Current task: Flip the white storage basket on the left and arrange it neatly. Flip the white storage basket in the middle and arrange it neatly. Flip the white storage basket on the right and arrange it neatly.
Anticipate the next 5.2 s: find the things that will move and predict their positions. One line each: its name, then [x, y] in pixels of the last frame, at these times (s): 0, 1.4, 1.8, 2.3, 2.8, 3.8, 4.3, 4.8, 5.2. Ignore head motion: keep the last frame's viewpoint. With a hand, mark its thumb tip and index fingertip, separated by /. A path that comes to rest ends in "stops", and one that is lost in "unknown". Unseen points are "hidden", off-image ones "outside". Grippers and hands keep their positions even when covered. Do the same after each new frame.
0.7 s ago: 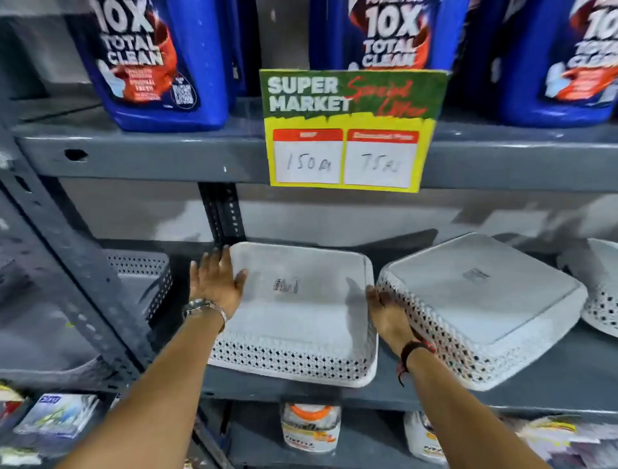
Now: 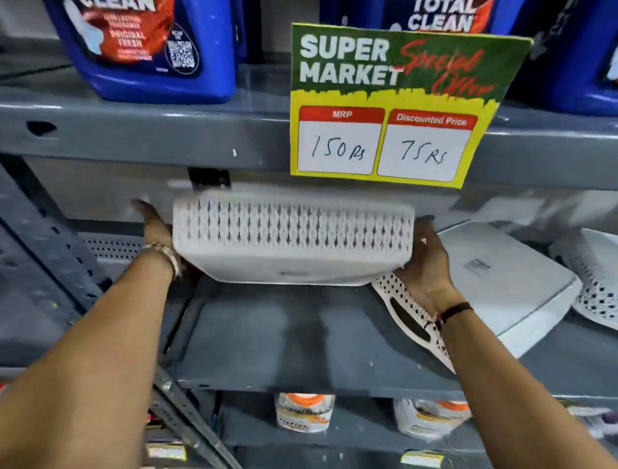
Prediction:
white perforated storage basket: [293, 239] [246, 301] stops
white perforated storage basket: [488, 290] [473, 298] [537, 244] [500, 312] [496, 309] stops
white perforated storage basket: [593, 273] [593, 273] [593, 273] [593, 273] [593, 273] outside outside stops
right hand: [408, 222]/[383, 229] [529, 240]/[520, 255] outside/[606, 216] [580, 292]/[582, 305] outside outside outside outside [581, 293]/[587, 281]

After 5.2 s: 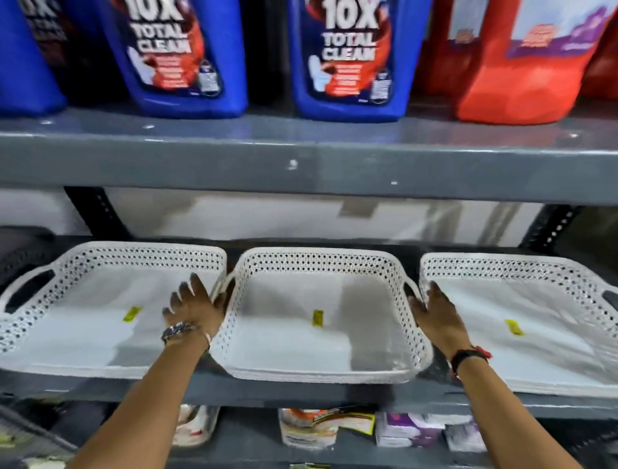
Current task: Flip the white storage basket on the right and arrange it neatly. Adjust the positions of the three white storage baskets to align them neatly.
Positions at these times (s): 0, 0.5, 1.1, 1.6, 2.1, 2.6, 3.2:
white perforated storage basket: [116, 309] [128, 312] [149, 296] [144, 301] [136, 306] [132, 305] [132, 310]
white perforated storage basket: [319, 314] [318, 315] [321, 294] [319, 305] [320, 317] stops
white perforated storage basket: [521, 322] [519, 322] [511, 310] [513, 310] [527, 321] stops
left hand: [221, 292]/[198, 282] [224, 298]/[216, 270] [235, 275]/[235, 249] [226, 293]/[231, 260] [225, 301]/[228, 268] stops
right hand: [408, 296]/[427, 283] [418, 302]/[419, 274] [415, 283]/[410, 257] [419, 299]/[414, 266] [427, 311]/[419, 276] stops

